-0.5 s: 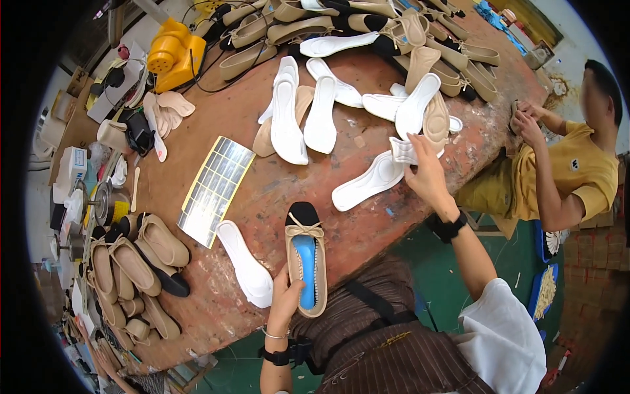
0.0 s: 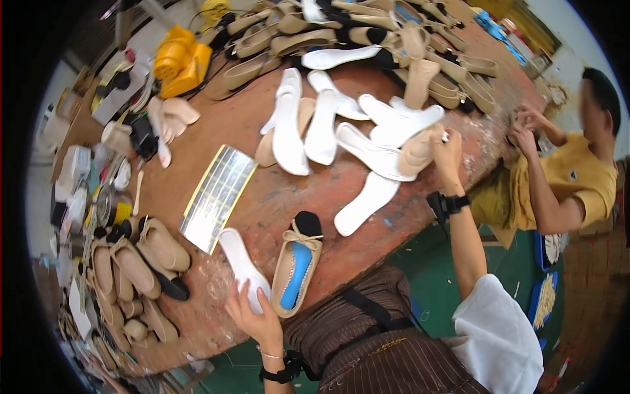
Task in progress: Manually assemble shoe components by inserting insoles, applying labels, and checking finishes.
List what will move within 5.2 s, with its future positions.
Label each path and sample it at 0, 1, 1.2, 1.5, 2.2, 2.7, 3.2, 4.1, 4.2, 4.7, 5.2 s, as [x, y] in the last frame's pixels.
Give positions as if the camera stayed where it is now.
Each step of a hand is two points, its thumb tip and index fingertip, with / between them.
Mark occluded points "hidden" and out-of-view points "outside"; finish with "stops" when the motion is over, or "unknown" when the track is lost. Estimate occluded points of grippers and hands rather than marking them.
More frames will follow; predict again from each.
beige ballet flat with black toe: [297, 264] [302, 261] [303, 261] [294, 257] [274, 261] [278, 250] [273, 266] [276, 282] [275, 283] [276, 285] [281, 281]
beige padded insole: [420, 83] [420, 83] [420, 83] [420, 83] [420, 83] [434, 64] [361, 61] [302, 271] [303, 272] [303, 275] [295, 276]
white insole: [245, 268] [371, 149] hidden hidden hidden hidden hidden hidden hidden hidden hidden
white insole: [287, 135] [287, 135] [287, 135] [294, 121] [327, 107] stops
white insole: [340, 57] [340, 57] [340, 57] [340, 57] [339, 60] [298, 63] stops
left hand: [260, 291]/[244, 282] [314, 302]/[295, 284] [308, 302]/[301, 294] [285, 293]/[282, 289] [275, 293]/[261, 288] [278, 289]/[266, 284] [278, 296]/[265, 291] [291, 316]/[222, 316] [292, 316]/[223, 316] [292, 320]/[228, 307] [259, 313]/[255, 303]
right hand: [435, 134]/[447, 126] [360, 137]/[360, 132] [361, 98]/[381, 80] [293, 164]/[296, 136] [351, 89]/[355, 84] [401, 37]/[406, 23] [401, 83]/[359, 47] [282, 310]/[268, 306] [282, 311]/[267, 308] [281, 314]/[268, 310] [290, 302]/[280, 298]

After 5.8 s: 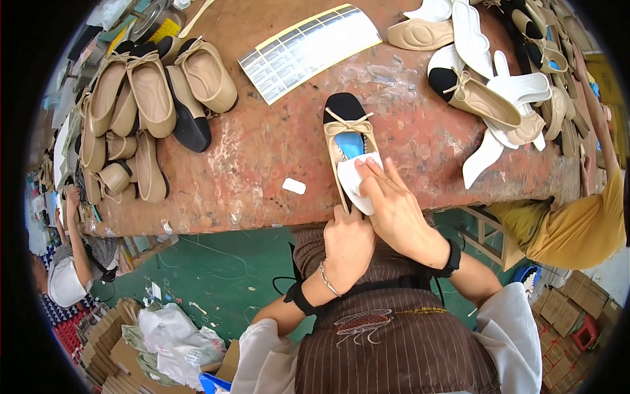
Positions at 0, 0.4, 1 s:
beige padded insole: [360, 180] [351, 157] hidden
right hand: [369, 191]/[362, 171] [358, 175]/[349, 141] [329, 154]/[327, 129]

